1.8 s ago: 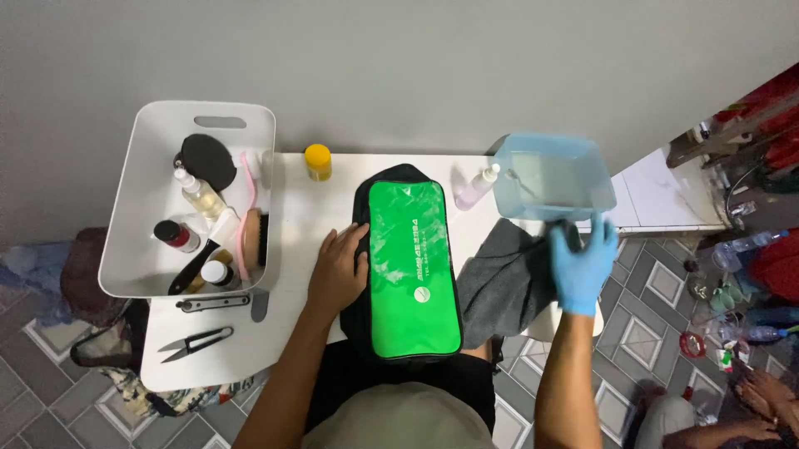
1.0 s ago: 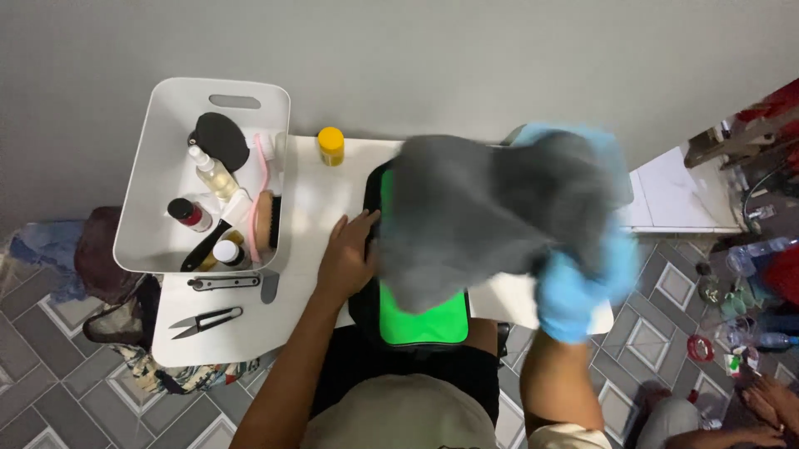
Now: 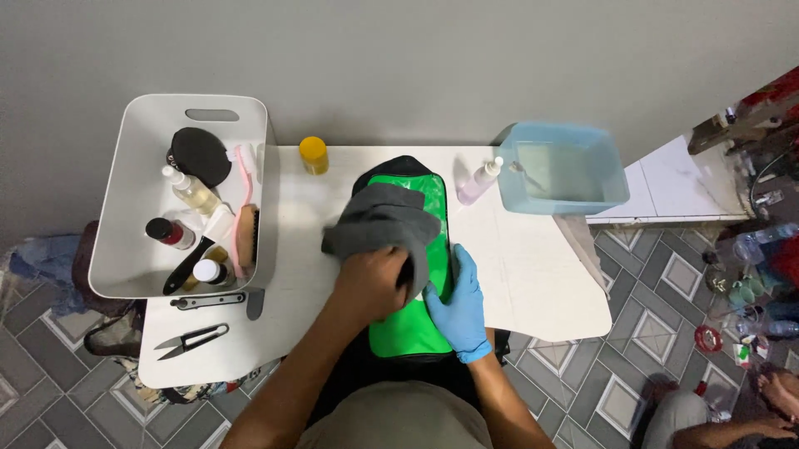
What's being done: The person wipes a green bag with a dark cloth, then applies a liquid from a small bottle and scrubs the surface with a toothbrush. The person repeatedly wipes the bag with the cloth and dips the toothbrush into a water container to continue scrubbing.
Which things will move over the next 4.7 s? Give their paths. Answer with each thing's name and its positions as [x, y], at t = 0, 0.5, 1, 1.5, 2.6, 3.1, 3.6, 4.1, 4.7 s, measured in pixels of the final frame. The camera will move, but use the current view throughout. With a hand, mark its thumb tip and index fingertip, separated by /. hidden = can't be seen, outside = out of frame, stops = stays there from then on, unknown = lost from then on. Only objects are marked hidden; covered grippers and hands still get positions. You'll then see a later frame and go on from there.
dark gray cloth: [381, 231] [400, 224] [402, 200] [393, 185] [406, 221] [413, 182] [413, 184] [405, 206] [399, 285]
left hand: [408, 288]/[401, 265] [435, 246]/[429, 223] [445, 205]/[433, 184] [430, 182]/[432, 173] [428, 242]/[418, 205] [443, 201]/[443, 177] [432, 199]/[451, 176] [423, 238]/[438, 213] [409, 310]/[431, 295]

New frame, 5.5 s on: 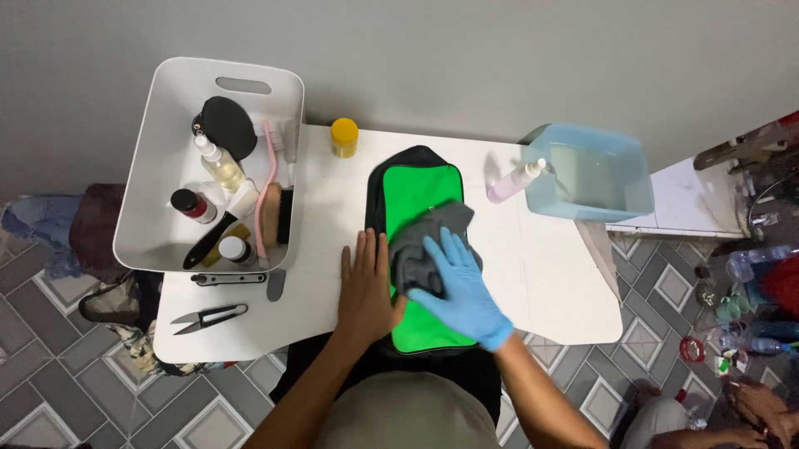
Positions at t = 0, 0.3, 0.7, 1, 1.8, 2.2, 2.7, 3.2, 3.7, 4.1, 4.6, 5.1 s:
dark gray cloth: [427, 249] [424, 214] [416, 181] [443, 260] [586, 292] [560, 279] [564, 275] [559, 279] [528, 258] [528, 254] [526, 253] [517, 250]
green and black bag: [421, 253] [422, 252] [426, 255] [422, 272] [432, 268] [432, 262] [429, 257] stops
left hand: [403, 296]/[384, 237] [414, 290]/[386, 238] [415, 284]/[385, 238] [417, 307]/[393, 244] [501, 361]/[510, 346] [402, 219]/[393, 203] [417, 198]/[415, 174] [421, 181]/[418, 162] [425, 184]/[424, 165] [421, 179]/[422, 162] [423, 181]/[425, 165] [421, 171]/[426, 160]
right hand: [412, 299]/[426, 242] [399, 240]/[400, 206] [423, 177]/[426, 156] [469, 239]/[454, 234] [595, 276]/[634, 263] [550, 285]/[586, 264] [514, 297]/[524, 281] [530, 303]/[534, 299] [467, 238]/[467, 233] [466, 238]/[473, 233] [465, 219]/[472, 220] [463, 202]/[469, 204]

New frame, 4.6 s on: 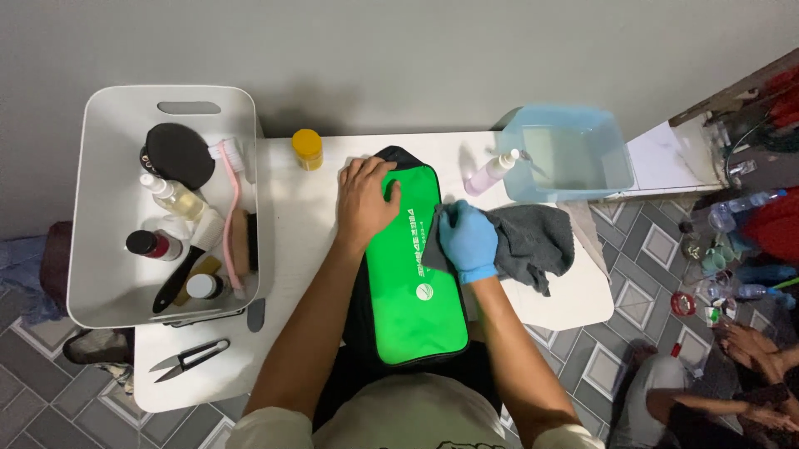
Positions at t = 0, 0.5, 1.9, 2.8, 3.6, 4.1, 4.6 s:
dark gray cloth: [509, 243] [501, 241] [442, 248] [455, 247] [454, 248] [455, 250] [452, 261]
left hand: [396, 185]/[395, 167] [392, 175]/[396, 163] [378, 159]/[389, 159] [385, 163]/[392, 162] stops
right hand: [444, 215]/[451, 215] [441, 198]/[446, 199] [397, 277]/[390, 243] [402, 244]/[397, 216] [405, 226]/[403, 202] [414, 220]/[408, 193] [398, 239]/[396, 221]

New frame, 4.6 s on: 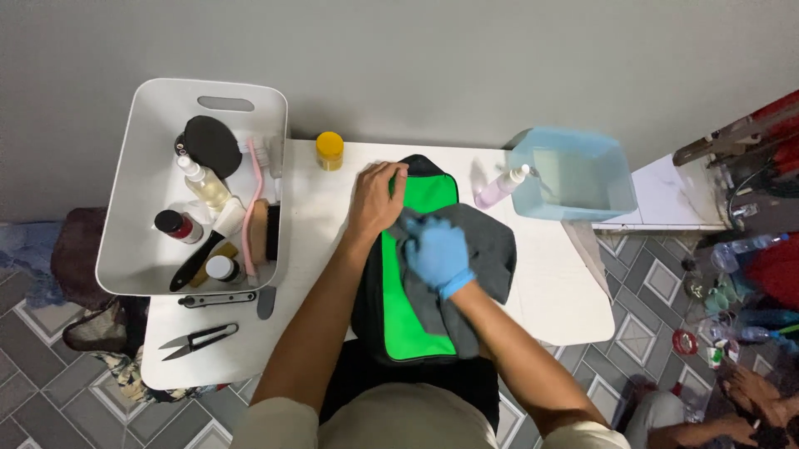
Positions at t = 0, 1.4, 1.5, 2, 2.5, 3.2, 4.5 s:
dark gray cloth: [458, 268] [455, 266] [458, 257] [458, 256] [522, 282] [518, 271] [517, 270]
left hand: [402, 166]/[409, 166] [402, 167]/[408, 167] [403, 167]/[409, 167] [402, 167]/[409, 167] [396, 166]/[407, 167] [403, 210]/[405, 182] [170, 152]/[189, 148]
right hand: [408, 243]/[406, 226] [414, 236]/[414, 225] [419, 223]/[421, 209] [420, 219]/[419, 202] [541, 249]/[549, 230] [522, 256]/[531, 235] [522, 253]/[530, 233]

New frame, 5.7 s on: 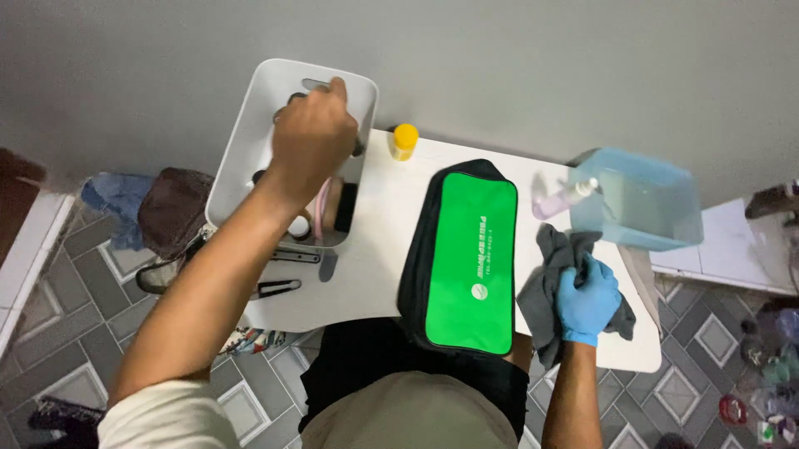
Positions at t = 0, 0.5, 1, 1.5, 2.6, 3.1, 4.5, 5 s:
dark gray cloth: [564, 289] [590, 291] stops
small clear spray bottle: hidden [520, 273] [543, 323] [490, 208] [491, 207] [407, 154] [392, 170] [392, 170]
left hand: [328, 115]/[335, 99] [513, 248]/[527, 240] [520, 287]/[531, 261] [436, 254]/[440, 244] [431, 254]/[436, 247] [431, 259]/[435, 251] [439, 252]/[443, 248] [440, 252]/[444, 244]
right hand: [570, 271]/[585, 258] [501, 312]/[561, 227] [547, 337]/[521, 298] [485, 225]/[484, 190] [483, 222]/[484, 190] [402, 144]/[407, 130] [647, 210]/[645, 190] [609, 208]/[601, 205]

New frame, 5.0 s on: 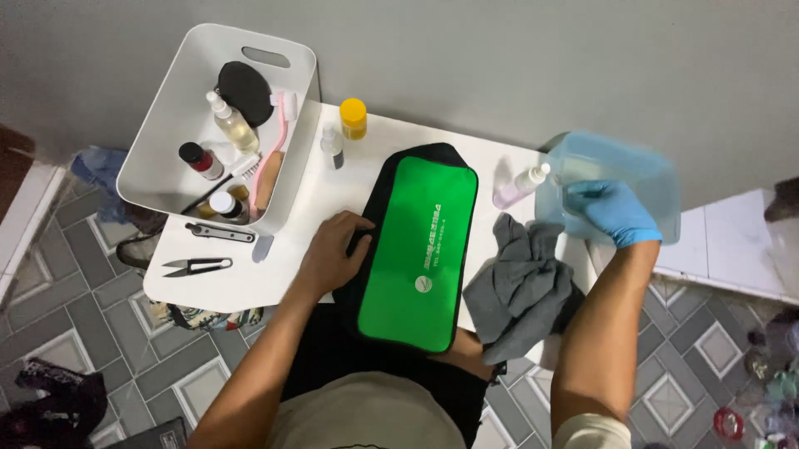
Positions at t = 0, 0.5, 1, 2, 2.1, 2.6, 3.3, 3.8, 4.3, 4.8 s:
clear-handled toothbrush: [568, 190] [652, 168] [593, 228] [447, 196] [424, 210] [447, 191] [440, 194] [436, 197] [430, 201] [436, 194]
left hand: [367, 237]/[373, 229] [371, 235]/[376, 228] [370, 226]/[375, 216] [388, 174]/[408, 156] [389, 173]/[409, 152] [384, 167]/[405, 149] [385, 158]/[405, 149] stops
right hand: [569, 200]/[562, 196] [658, 193]/[656, 170] [605, 244]/[601, 244] [453, 205]/[450, 199] [431, 216]/[424, 209] [455, 201]/[448, 196] [448, 202]/[443, 195] stops

